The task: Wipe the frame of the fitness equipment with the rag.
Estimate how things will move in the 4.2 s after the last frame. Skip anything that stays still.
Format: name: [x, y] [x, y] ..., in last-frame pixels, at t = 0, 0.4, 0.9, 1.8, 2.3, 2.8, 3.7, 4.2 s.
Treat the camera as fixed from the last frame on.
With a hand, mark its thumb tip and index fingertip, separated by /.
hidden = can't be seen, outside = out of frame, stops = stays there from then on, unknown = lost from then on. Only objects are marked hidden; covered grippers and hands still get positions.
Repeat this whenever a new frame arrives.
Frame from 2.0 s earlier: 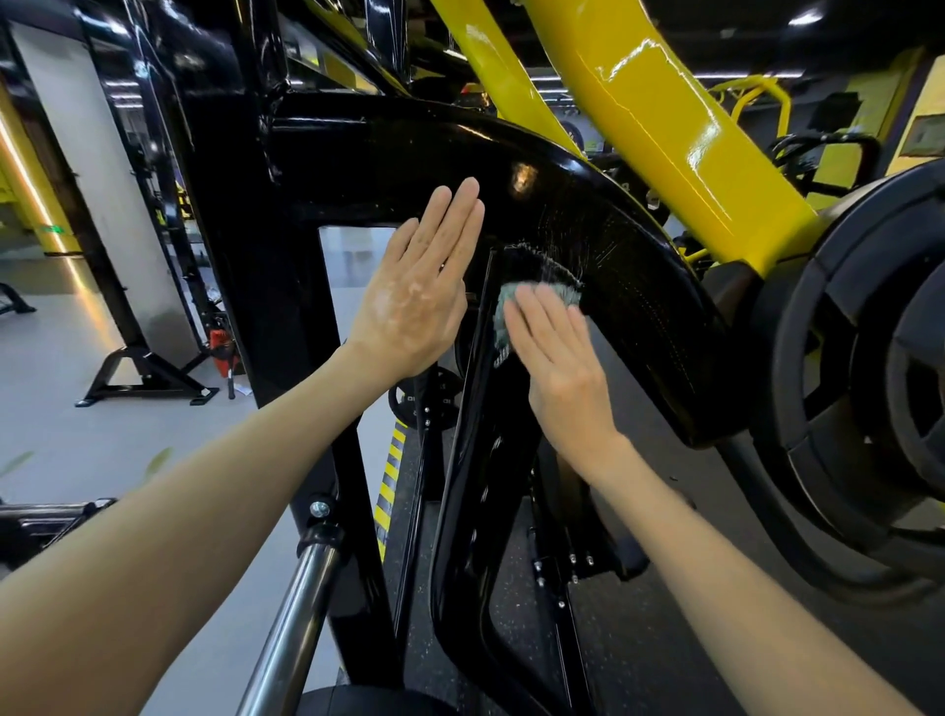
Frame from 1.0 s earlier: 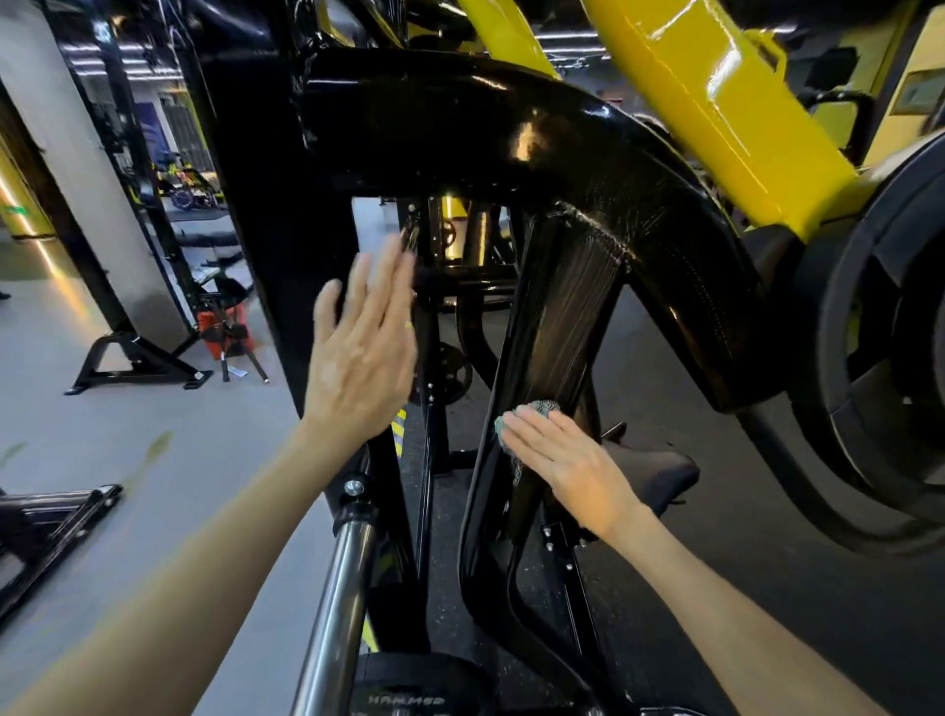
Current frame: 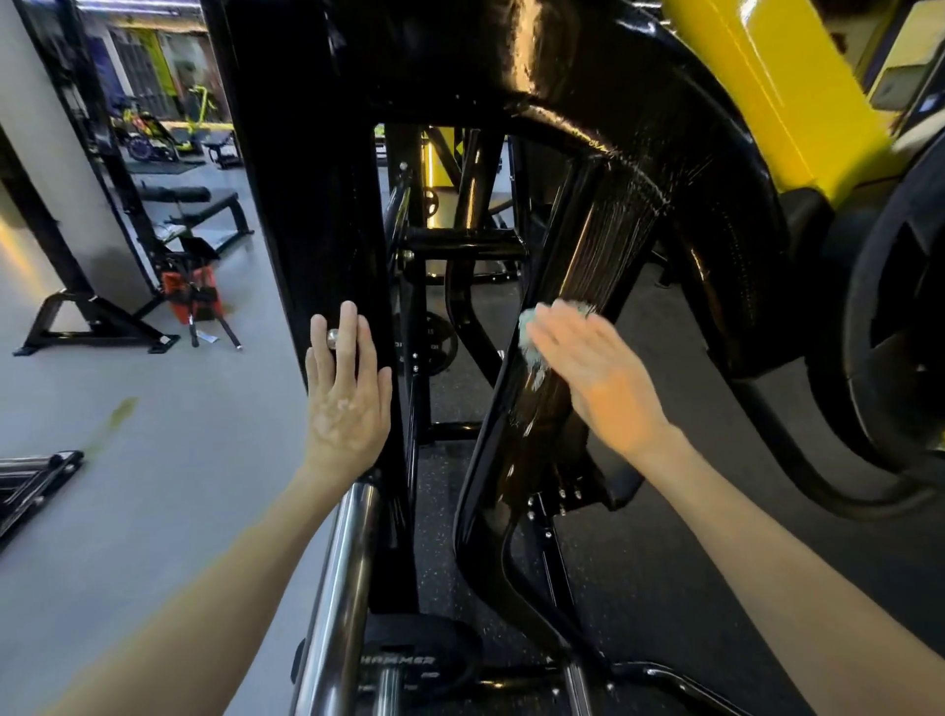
teal cleaning rag: [551, 332] [523, 428] [543, 372] [498, 497] [498, 478] [528, 442] [499, 498] [569, 339]
left hand: [380, 362]/[352, 313] [374, 362]/[344, 316] [386, 355]/[348, 318] [384, 391]/[365, 350] [490, 406]/[519, 369] [497, 406]/[517, 374] [496, 408]/[518, 374] [495, 411]/[508, 372]
right hand: [578, 353]/[540, 317] [542, 440]/[504, 427] [557, 381]/[532, 360] [518, 505]/[484, 490] [508, 490]/[481, 474] [540, 448]/[519, 426] [508, 512]/[482, 493] [591, 358]/[572, 323]

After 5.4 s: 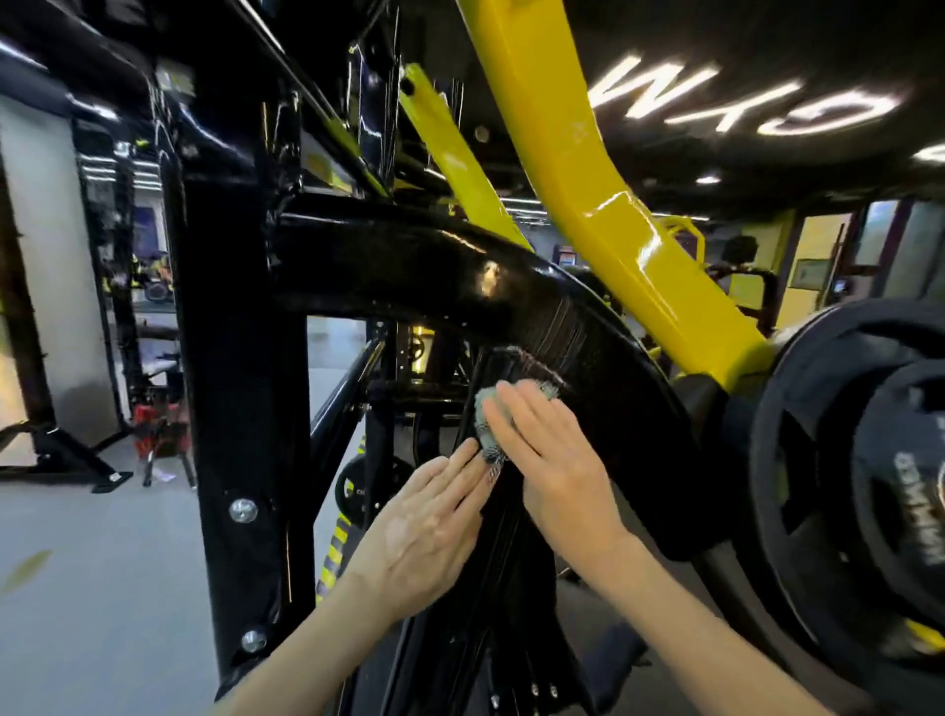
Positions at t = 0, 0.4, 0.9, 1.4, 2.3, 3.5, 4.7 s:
teal cleaning rag: [511, 413] [528, 310] [543, 414] [539, 513] [551, 574] [560, 261] [529, 376]
left hand: [472, 514]/[488, 456] [472, 526]/[489, 458] [522, 484]/[509, 426] [469, 494]/[503, 484] [547, 566]/[545, 537] [469, 349]/[477, 275] [451, 399]/[491, 326]
right hand: [533, 441]/[497, 391] [558, 352]/[524, 275] [547, 418]/[527, 391] [583, 486]/[548, 485] [553, 604]/[536, 544] [568, 292]/[565, 242] [540, 425]/[518, 375]

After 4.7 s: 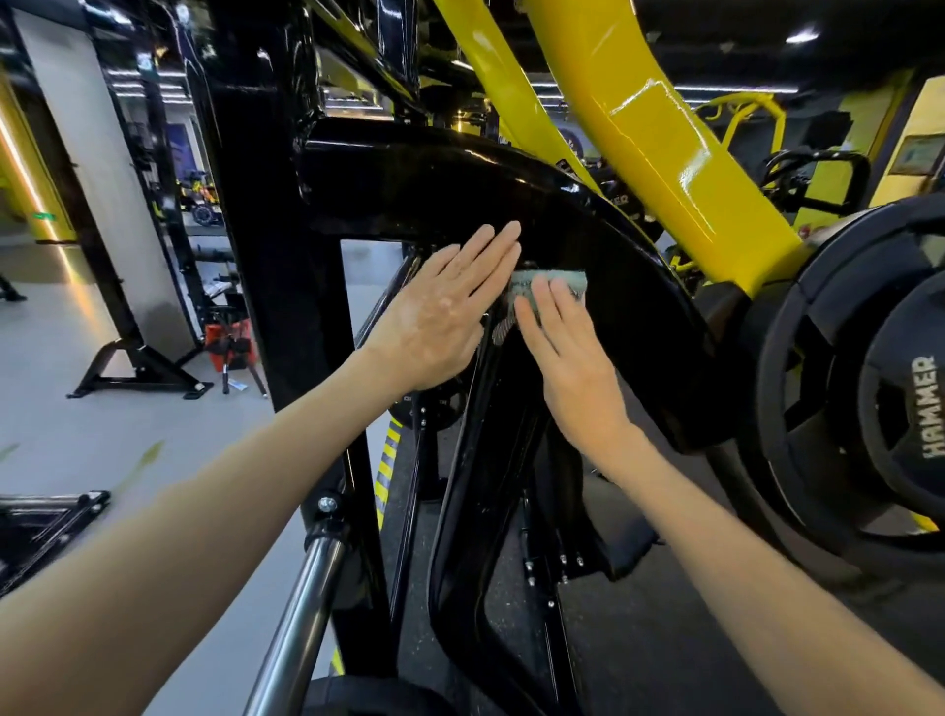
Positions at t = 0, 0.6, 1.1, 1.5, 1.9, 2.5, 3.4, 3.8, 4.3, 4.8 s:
teal cleaning rag: [546, 292] [525, 374] [488, 486] [488, 512] [460, 590] [463, 498] outside outside [74, 343] [142, 298]
left hand: [473, 315]/[509, 246] [468, 374]/[514, 332] [449, 455]/[497, 425] [451, 485]/[492, 454] [446, 546]/[484, 501] [439, 484]/[445, 457] outside outside [46, 347]/[62, 342] [126, 294]/[140, 287]
right hand: [557, 337]/[535, 292] [543, 404]/[517, 370] [510, 515]/[480, 482] [502, 543]/[481, 511] [478, 633]/[444, 597] [481, 486]/[460, 473] [45, 523]/[21, 488] outside [108, 346]/[102, 340] [151, 294]/[165, 301]

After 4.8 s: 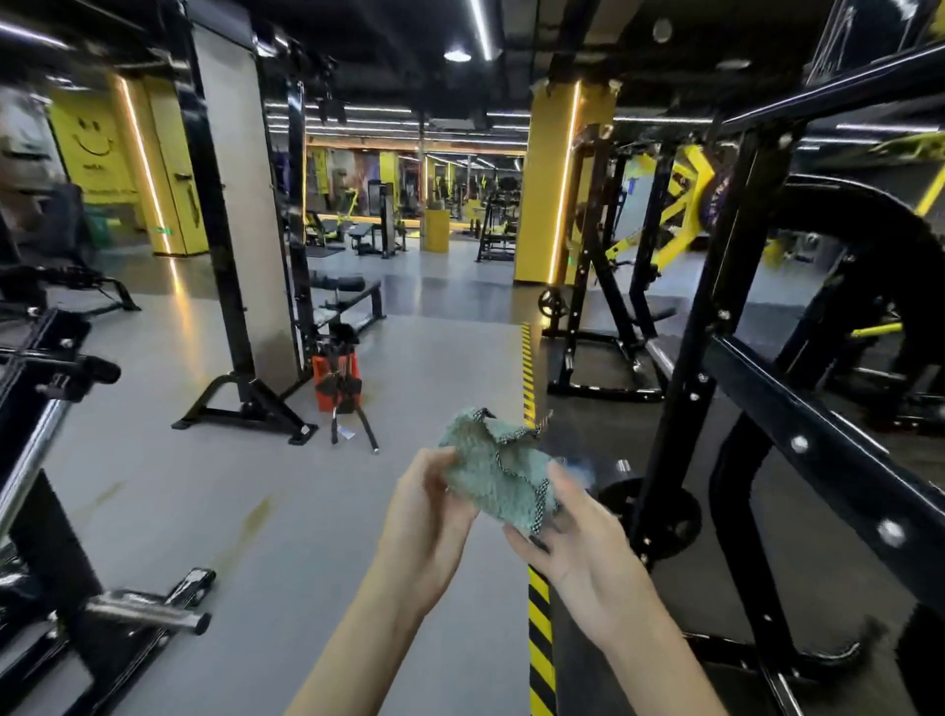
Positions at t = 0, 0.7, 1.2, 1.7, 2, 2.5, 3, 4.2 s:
teal cleaning rag: [498, 469] [493, 355] [532, 322] [554, 299] [574, 303] [621, 294] [652, 305] [730, 257]
left hand: [468, 459]/[490, 442] [486, 333]/[493, 343] [529, 315]/[535, 303] [556, 292]/[560, 289] [582, 297]/[586, 290] [621, 294]/[630, 285] [654, 306]/[667, 301] [739, 259]/[741, 267]
right hand: [540, 476]/[519, 466] [509, 334]/[502, 334] [537, 310]/[540, 308] [553, 288]/[569, 300] [573, 293]/[586, 306] [610, 301]/[636, 288] [642, 304]/[653, 305] [726, 247]/[742, 248]

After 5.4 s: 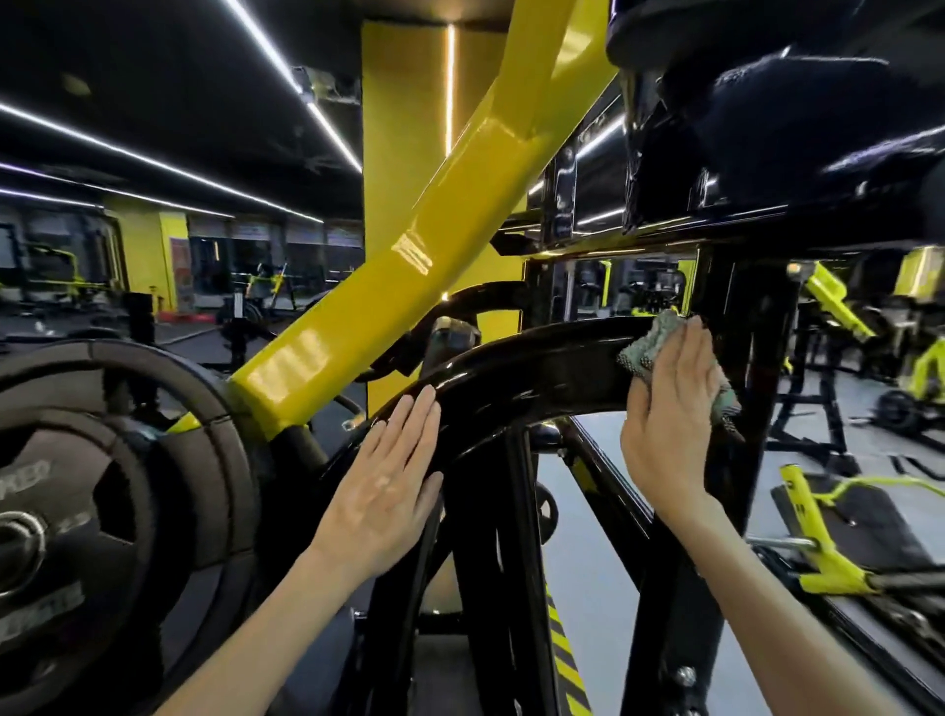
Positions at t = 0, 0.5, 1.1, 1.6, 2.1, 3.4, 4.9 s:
teal cleaning rag: [676, 369] [675, 368] [510, 401] [547, 383] [517, 381] [400, 480] [392, 495]
left hand: [436, 470]/[431, 402] [434, 464]/[428, 401] [297, 495]/[276, 433] [290, 499]/[255, 436] [284, 502]/[253, 438] [274, 541]/[255, 459] [263, 569]/[255, 484]
right hand: [641, 377]/[681, 325] [644, 371]/[677, 325] [477, 413]/[496, 360] [518, 394]/[546, 344] [496, 405]/[497, 345] [412, 514]/[362, 456] [417, 533]/[358, 475]

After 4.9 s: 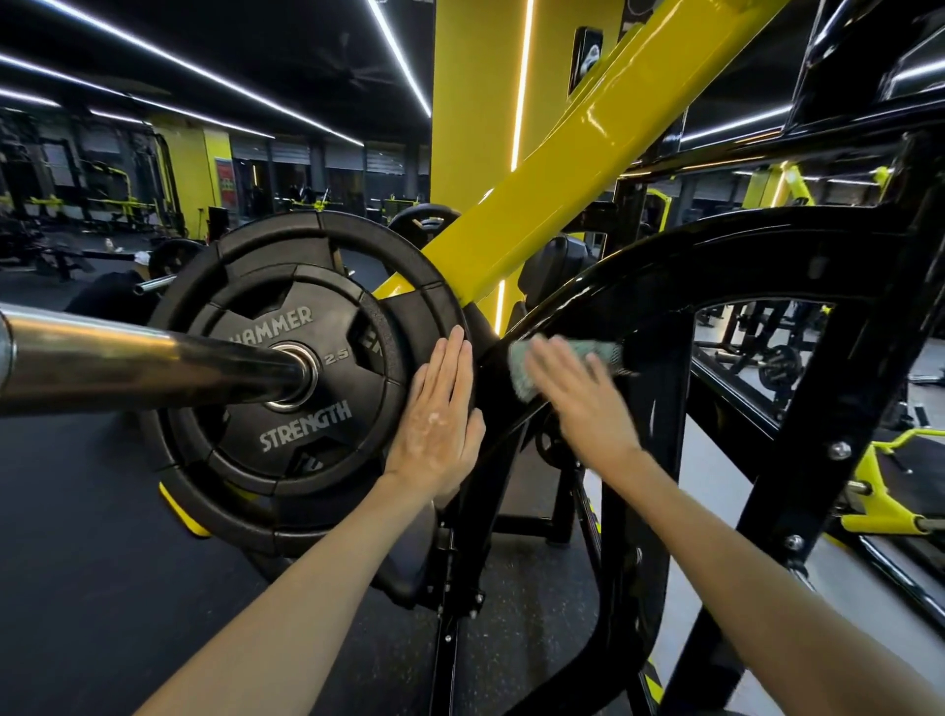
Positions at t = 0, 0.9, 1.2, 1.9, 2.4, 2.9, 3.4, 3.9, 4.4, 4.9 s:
teal cleaning rag: [563, 366] [708, 262] [591, 336] [914, 234] [805, 258] outside [934, 275] [900, 319] outside [934, 255]
left hand: [474, 410]/[463, 343] [474, 411]/[462, 342] [474, 413]/[460, 345] [611, 336]/[619, 281] [638, 332]/[640, 276] [790, 284]/[815, 224] [797, 294]/[812, 226] stops
right hand: [578, 401]/[538, 345] [698, 294]/[699, 229] [590, 377]/[567, 312] [892, 271]/[924, 197] [810, 293]/[788, 226] [939, 257]/[930, 188] [903, 289]/[920, 245] [859, 340]/[897, 296] [919, 254]/[938, 206] [905, 281]/[927, 230]

